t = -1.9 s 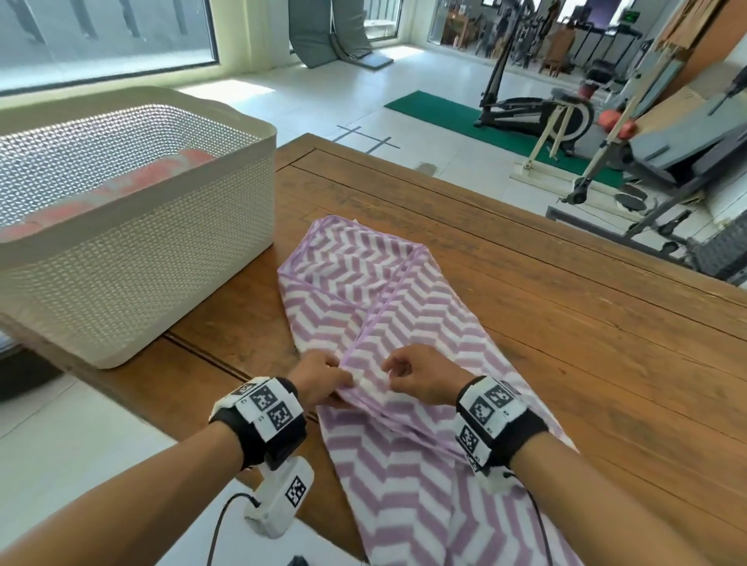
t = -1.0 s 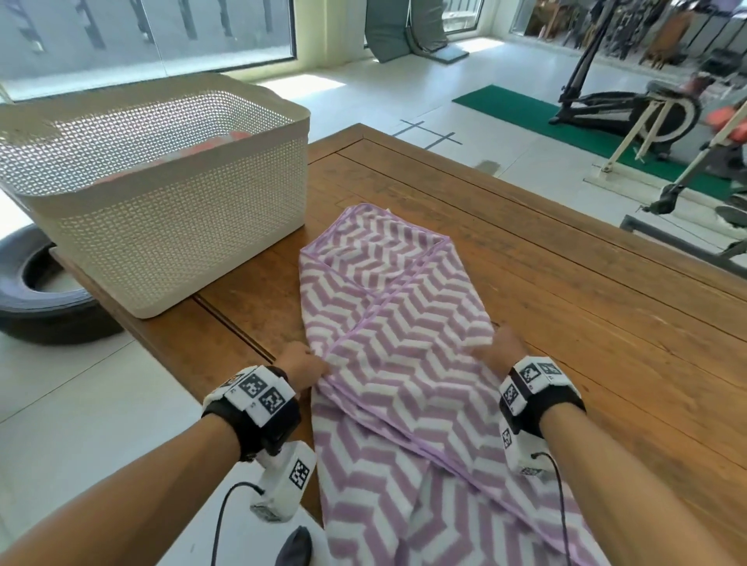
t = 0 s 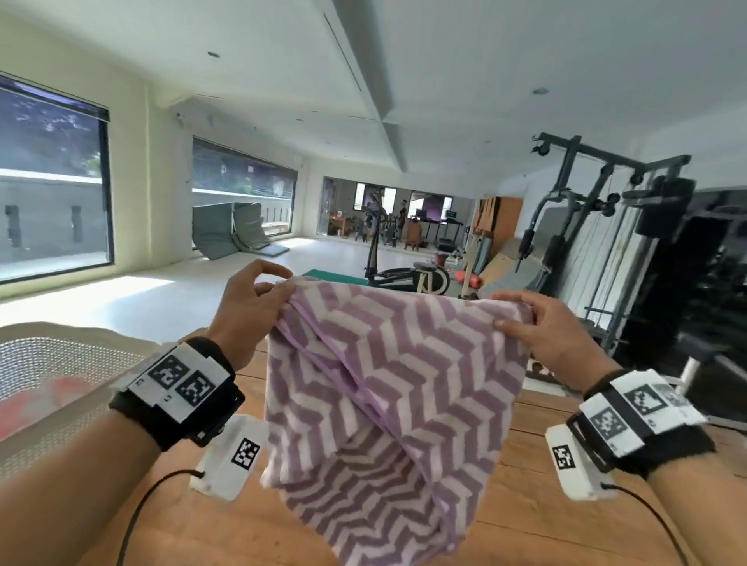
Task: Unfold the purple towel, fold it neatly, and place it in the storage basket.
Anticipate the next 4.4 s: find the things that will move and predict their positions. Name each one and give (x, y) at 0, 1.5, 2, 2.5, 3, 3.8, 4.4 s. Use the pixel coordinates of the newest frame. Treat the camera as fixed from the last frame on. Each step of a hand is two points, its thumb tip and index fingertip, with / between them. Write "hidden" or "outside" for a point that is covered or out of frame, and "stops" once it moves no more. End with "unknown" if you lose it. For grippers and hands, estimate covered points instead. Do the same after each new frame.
purple and white chevron towel: (394, 403) (403, 531) (405, 545) (402, 546) (400, 544) (398, 557) outside
left hand: (294, 276)/(295, 273) outside/(305, 545) outside/(313, 539) outside/(333, 542) outside/(324, 514) outside/(328, 539) (325, 564)/(319, 565)
right hand: (492, 322)/(486, 299) outside outside outside outside outside outside

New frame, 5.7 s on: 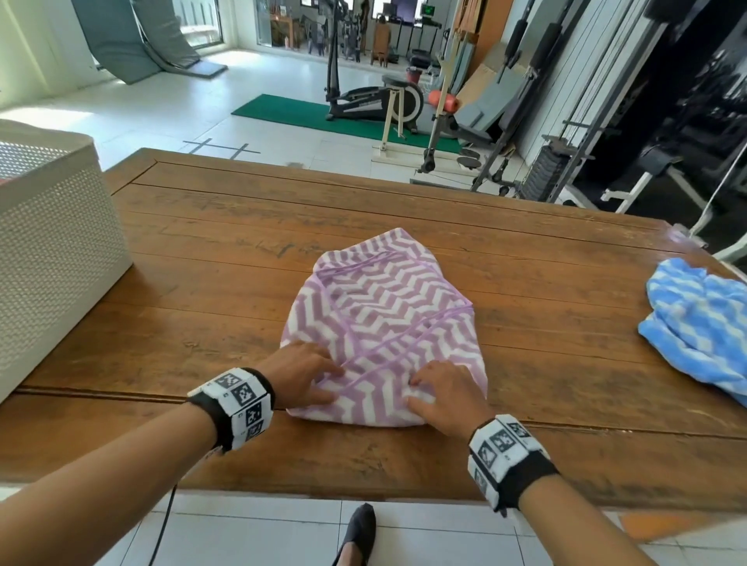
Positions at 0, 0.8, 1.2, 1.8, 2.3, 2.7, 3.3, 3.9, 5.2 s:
purple and white chevron towel: (383, 333) (379, 317) (379, 309) (382, 301) (382, 288) (381, 280) (385, 269) (386, 278) (333, 339)
left hand: (342, 388)/(351, 364) (334, 352)/(339, 345) (355, 342)/(363, 333) (350, 322)/(359, 325) (359, 314)/(363, 306) (372, 298)/(377, 284) (378, 280)/(376, 273) (371, 288)/(375, 280) (333, 324)/(330, 285)
right hand: (405, 395)/(408, 380) (413, 359)/(403, 345) (394, 349)/(412, 365) (390, 342)/(395, 340) (400, 315)/(404, 325) (399, 295)/(398, 296) (388, 276)/(399, 286) (391, 280)/(398, 288) (334, 352)/(351, 371)

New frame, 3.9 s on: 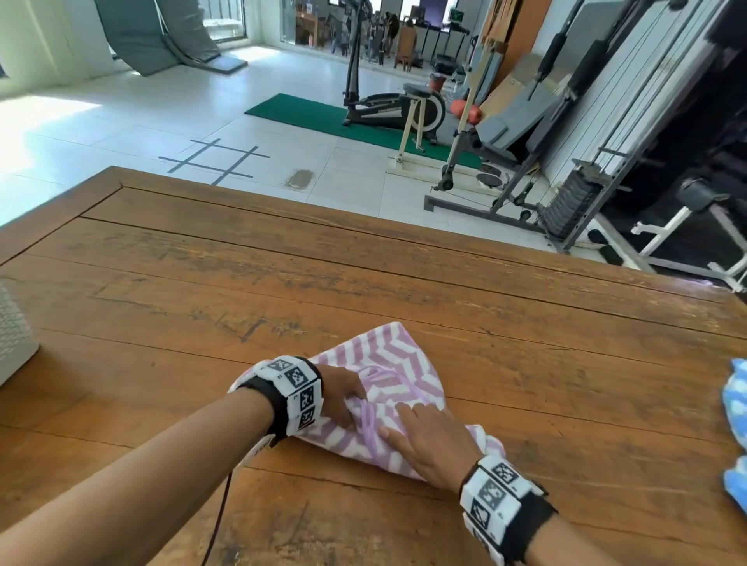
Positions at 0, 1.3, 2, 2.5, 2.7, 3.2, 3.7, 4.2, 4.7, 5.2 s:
purple and white chevron towel: (379, 403) (286, 531) (286, 503) (285, 481) (286, 476) (288, 468) (286, 468) (286, 475) stops
left hand: (357, 420)/(366, 395) (289, 504)/(296, 423) (232, 507)/(286, 472) (278, 492)/(278, 472) (277, 464)/(275, 458) (271, 470)/(248, 479) (280, 486)/(262, 487) (282, 497)/(266, 489) (267, 507)/(269, 492) (267, 483)/(256, 487)
right hand: (384, 429)/(396, 412) outside outside (301, 483)/(308, 494) (301, 487)/(298, 469) (299, 506)/(308, 508) (293, 510)/(304, 514) (296, 511)/(296, 501) (288, 511)/(280, 476) (289, 493)/(302, 498)

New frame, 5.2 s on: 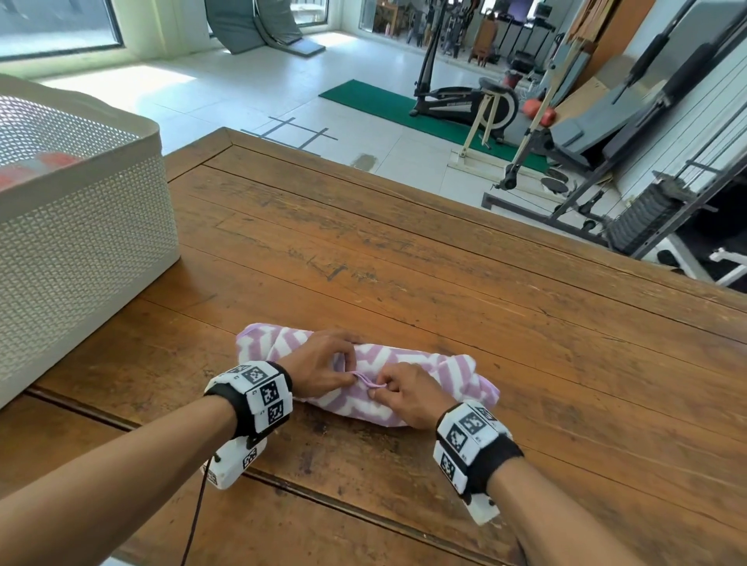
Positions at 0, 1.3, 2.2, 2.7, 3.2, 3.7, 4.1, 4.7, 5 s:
purple and white chevron towel: (369, 376) (367, 370) (370, 369) (368, 370) (367, 369) (367, 359) (367, 355) (370, 358) (367, 372)
left hand: (355, 378)/(347, 379) (344, 392)/(351, 380) (353, 402)/(365, 385) (351, 411)/(366, 390) (351, 407)/(365, 386) (362, 390)/(361, 360) (360, 382)/(367, 367) (365, 369)/(361, 324) (308, 342)/(271, 302)
right hand: (370, 390)/(380, 396) (373, 386)/(374, 373) (386, 422)/(381, 412) (384, 380)/(372, 381) (375, 376)/(372, 363) (375, 352)/(382, 353) (372, 393)/(376, 373) (409, 350)/(428, 317) (426, 346)/(449, 352)

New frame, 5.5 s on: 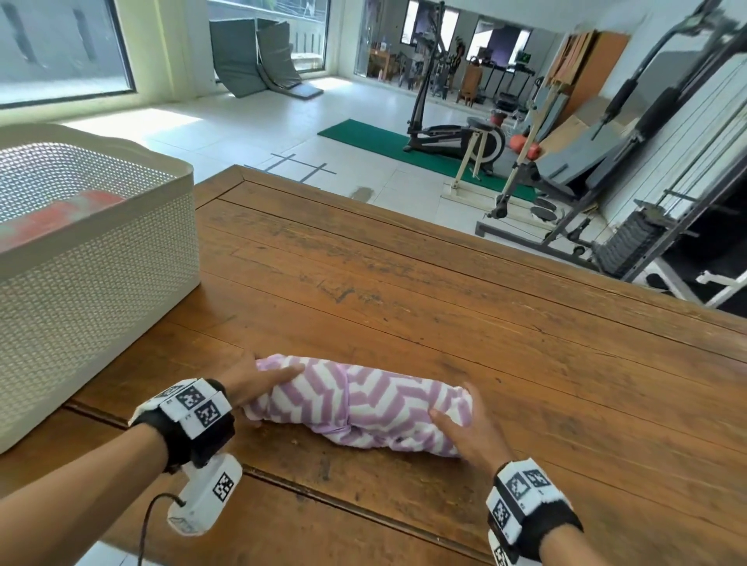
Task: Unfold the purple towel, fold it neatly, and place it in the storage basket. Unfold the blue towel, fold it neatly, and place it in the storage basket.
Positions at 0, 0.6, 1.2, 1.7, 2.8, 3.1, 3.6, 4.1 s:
purple and white chevron towel: (362, 404) (275, 214) outside outside hidden hidden hidden hidden
left hand: (308, 362)/(264, 357) (185, 199)/(146, 186) outside outside (566, 394)/(576, 330) outside outside outside
right hand: (427, 413)/(456, 387) (375, 196)/(396, 178) (14, 78)/(62, 75) (5, 180)/(37, 175) (597, 423)/(587, 361) outside outside outside

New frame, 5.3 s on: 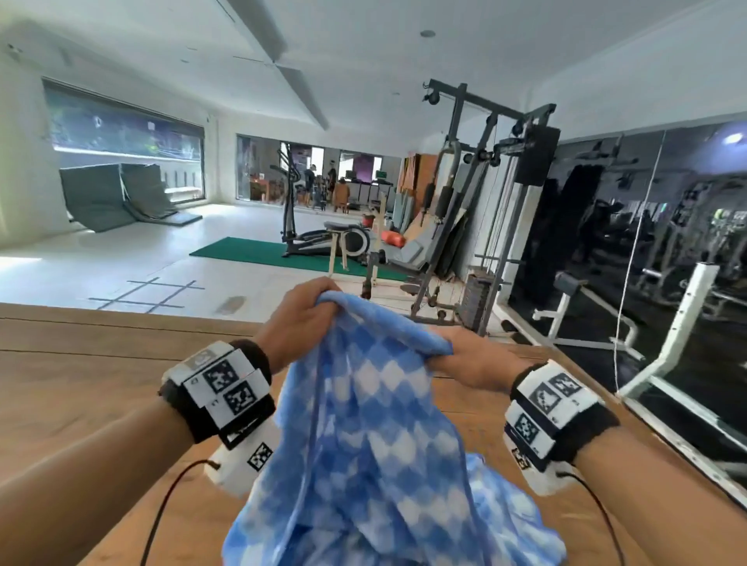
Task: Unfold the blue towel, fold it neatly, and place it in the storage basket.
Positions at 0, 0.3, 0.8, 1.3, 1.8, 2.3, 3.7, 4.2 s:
blue and white checkered towel: (373, 449) (385, 462) (413, 429) (425, 428) (423, 405) (422, 449) outside outside
left hand: (333, 303)/(340, 311) (369, 336)/(378, 329) (424, 304)/(409, 302) (461, 313)/(455, 267) (430, 300)/(431, 279) (360, 324)/(362, 315) outside outside
right hand: (425, 364)/(427, 363) (388, 348)/(395, 327) (440, 273)/(453, 279) (491, 343)/(472, 343) (506, 326)/(495, 332) (503, 382)/(502, 384) outside outside

